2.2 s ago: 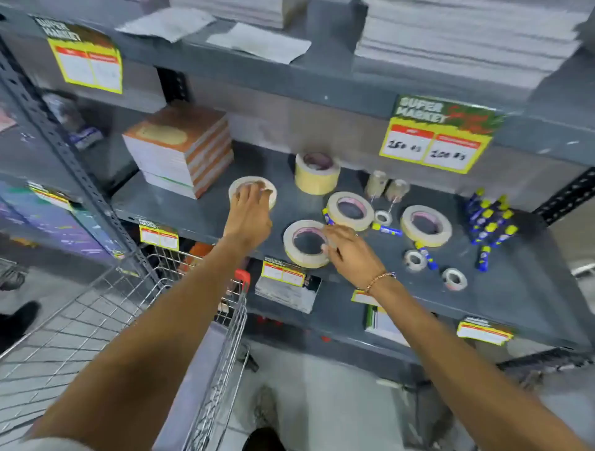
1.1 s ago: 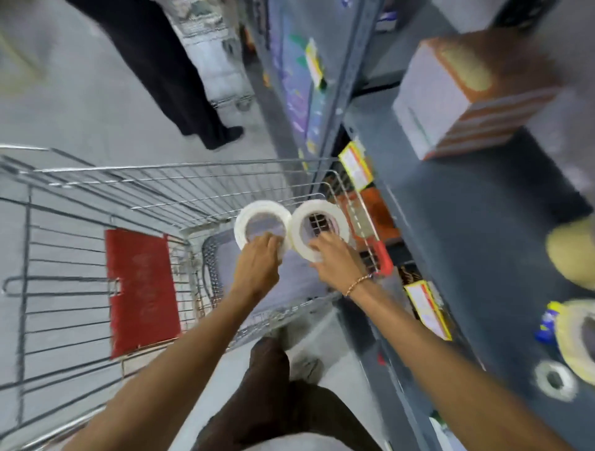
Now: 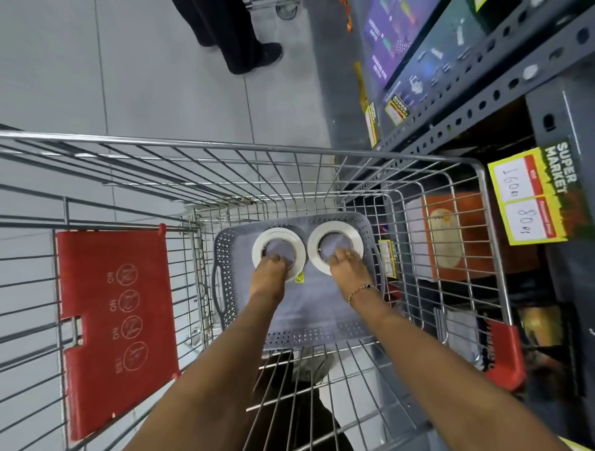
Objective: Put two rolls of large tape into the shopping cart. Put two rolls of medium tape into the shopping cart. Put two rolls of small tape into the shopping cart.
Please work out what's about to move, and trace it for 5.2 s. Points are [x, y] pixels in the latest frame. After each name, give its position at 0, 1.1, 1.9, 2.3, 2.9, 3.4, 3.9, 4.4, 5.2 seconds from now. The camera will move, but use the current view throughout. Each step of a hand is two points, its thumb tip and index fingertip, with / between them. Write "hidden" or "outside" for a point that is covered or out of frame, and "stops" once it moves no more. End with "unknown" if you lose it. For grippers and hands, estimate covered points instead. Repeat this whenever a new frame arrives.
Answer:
large white tape roll: [335, 247] [341, 259] [341, 259] [341, 259] [341, 259] hidden hidden hidden hidden
medium cream tape roll: outside outside outside outside [308, 253] [276, 253] stops
medium cream tape roll: outside outside outside outside [445, 285] [340, 250] stops
left hand: [274, 276]/[287, 260] outside outside outside [332, 307]/[329, 280] [280, 283]/[282, 269] [278, 284]/[289, 266] [301, 261]/[298, 244] outside
right hand: [348, 274]/[335, 253] outside outside outside [399, 345]/[416, 315] [342, 278]/[337, 264] [337, 276]/[330, 257] [342, 274]/[336, 254] outside

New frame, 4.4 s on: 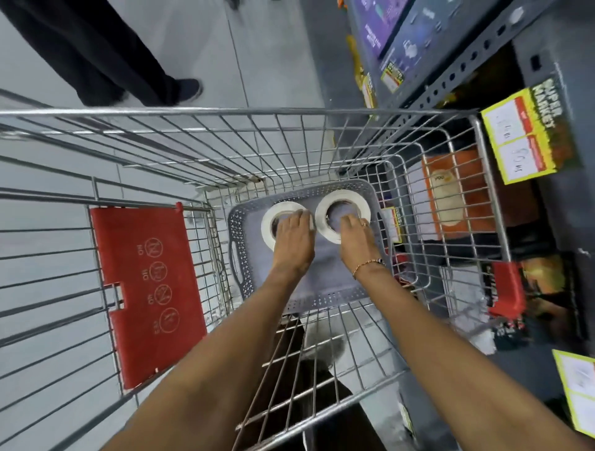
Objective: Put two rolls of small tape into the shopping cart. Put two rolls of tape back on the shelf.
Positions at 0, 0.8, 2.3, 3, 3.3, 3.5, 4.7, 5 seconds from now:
small white tape roll: outside outside hidden [335, 262] [362, 288] [403, 325] hidden hidden
small white tape roll: hidden hidden hidden [355, 262] [380, 273] hidden hidden hidden
left hand: [311, 228]/[307, 213] outside [334, 281]/[335, 249] [325, 274]/[333, 253] [381, 244]/[384, 242] [570, 282]/[569, 268] outside outside
right hand: [350, 238]/[343, 220] outside [364, 260]/[365, 238] [361, 262]/[369, 244] [424, 258]/[419, 253] [557, 333]/[556, 328] outside outside

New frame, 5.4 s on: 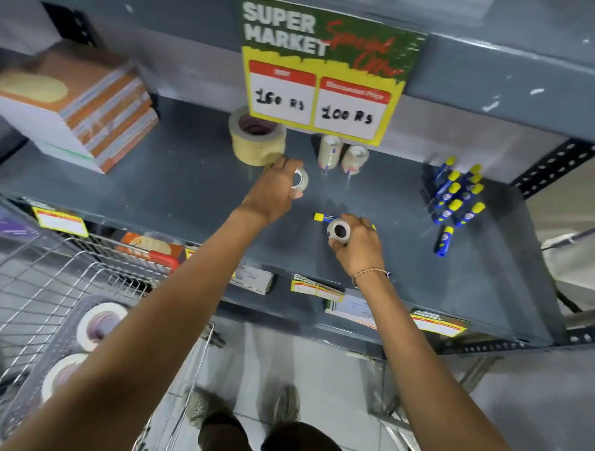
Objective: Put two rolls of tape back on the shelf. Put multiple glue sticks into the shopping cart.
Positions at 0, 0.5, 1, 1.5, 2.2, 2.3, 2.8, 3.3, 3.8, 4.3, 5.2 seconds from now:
small white tape roll: [298, 179] [101, 307] [111, 358] [122, 356] [136, 354] stops
small white tape roll: [339, 231] [219, 241] [125, 339] [145, 335] stops
blue glue stick with yellow cap: [268, 194] [268, 194] [268, 194] [268, 194] [268, 194] [268, 194] [270, 191] [267, 195] [27, 334] [100, 392] [74, 430]
blue glue stick with yellow cap: [324, 218] [324, 218] [324, 218] [324, 218] [324, 218] [324, 218] [324, 240] [306, 227] [50, 300] [105, 369] [86, 420]
left hand: [295, 191]/[298, 164] [124, 308]/[97, 297] [109, 372]/[97, 355] [132, 367]/[129, 346] [238, 227]/[251, 207] [264, 222]/[276, 201] [280, 200]/[269, 187] [257, 202]/[259, 190] [43, 327]/[30, 332] [105, 391]/[105, 388] [88, 369]/[93, 371]
right hand: [333, 239]/[339, 217] [212, 255]/[219, 228] [117, 341]/[123, 323] [143, 331]/[145, 313] [311, 251]/[303, 245] [344, 255]/[338, 245] [332, 248]/[327, 238] [317, 239]/[311, 230] [77, 303]/[79, 298] [117, 355]/[127, 347] [103, 320]/[105, 322]

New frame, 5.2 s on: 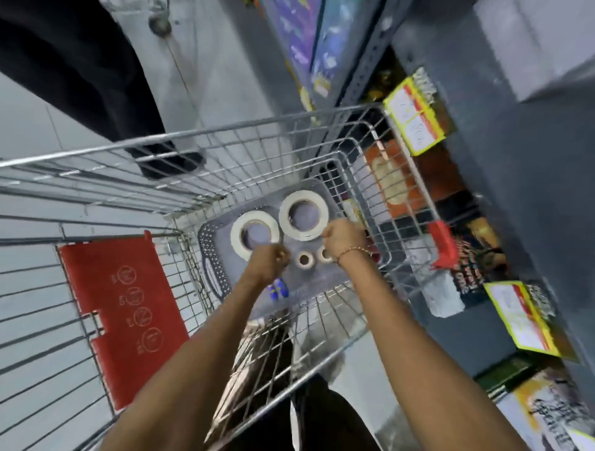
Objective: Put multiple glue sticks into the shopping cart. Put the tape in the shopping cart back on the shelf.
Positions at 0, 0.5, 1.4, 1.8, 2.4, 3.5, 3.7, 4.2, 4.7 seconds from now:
blue glue stick with yellow cap: outside outside outside outside [238, 274] [240, 307] [240, 313] hidden hidden
blue glue stick with yellow cap: outside outside outside outside [268, 273] [256, 294] stops
left hand: [287, 259]/[285, 261] outside outside outside [247, 269]/[241, 279] [266, 273]/[261, 280] [301, 258]/[295, 269] [362, 257]/[361, 245] [268, 259]/[253, 228]
right hand: [331, 234]/[325, 233] outside outside outside [266, 270]/[275, 257] [280, 276]/[283, 272] [309, 273]/[310, 276] [426, 275]/[410, 268] [311, 246]/[310, 230]

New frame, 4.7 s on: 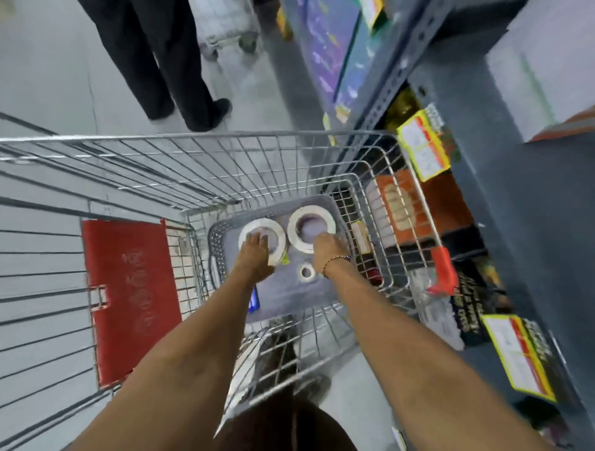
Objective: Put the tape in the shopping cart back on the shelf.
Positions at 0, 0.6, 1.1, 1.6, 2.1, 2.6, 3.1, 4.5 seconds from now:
large white tape roll: hidden hidden [380, 219] outside outside outside outside hidden
medium cream tape roll: [262, 241] [261, 238] [285, 222] outside outside outside outside outside
medium cream tape roll: [311, 228] [312, 224] [391, 213] outside outside outside outside hidden
left hand: [273, 265]/[264, 233] [264, 259]/[266, 256] [309, 265]/[298, 247] outside outside outside outside outside
right hand: [317, 258]/[318, 242] [303, 240]/[301, 237] [365, 257]/[372, 226] outside outside outside outside outside

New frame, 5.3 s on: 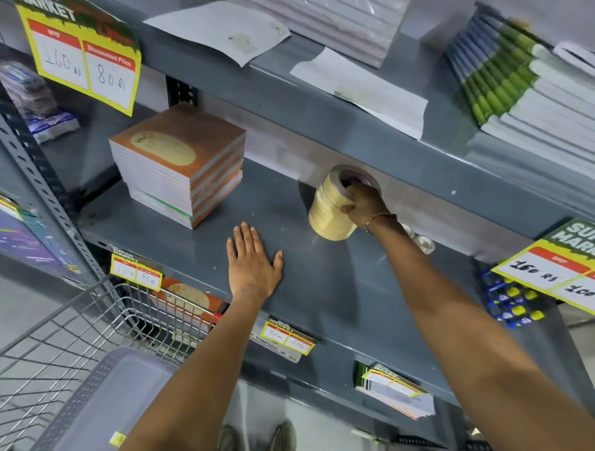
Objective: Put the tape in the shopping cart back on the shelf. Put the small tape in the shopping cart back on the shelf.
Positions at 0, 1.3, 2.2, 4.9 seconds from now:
small white tape roll: hidden [157, 420] [157, 402] [431, 238]
left hand: [279, 248]/[250, 226] outside/[71, 436] [151, 434]/[146, 418] [350, 298]/[332, 256]
right hand: [342, 208]/[346, 190] [149, 389]/[137, 385] [156, 401]/[153, 387] [427, 242]/[437, 226]

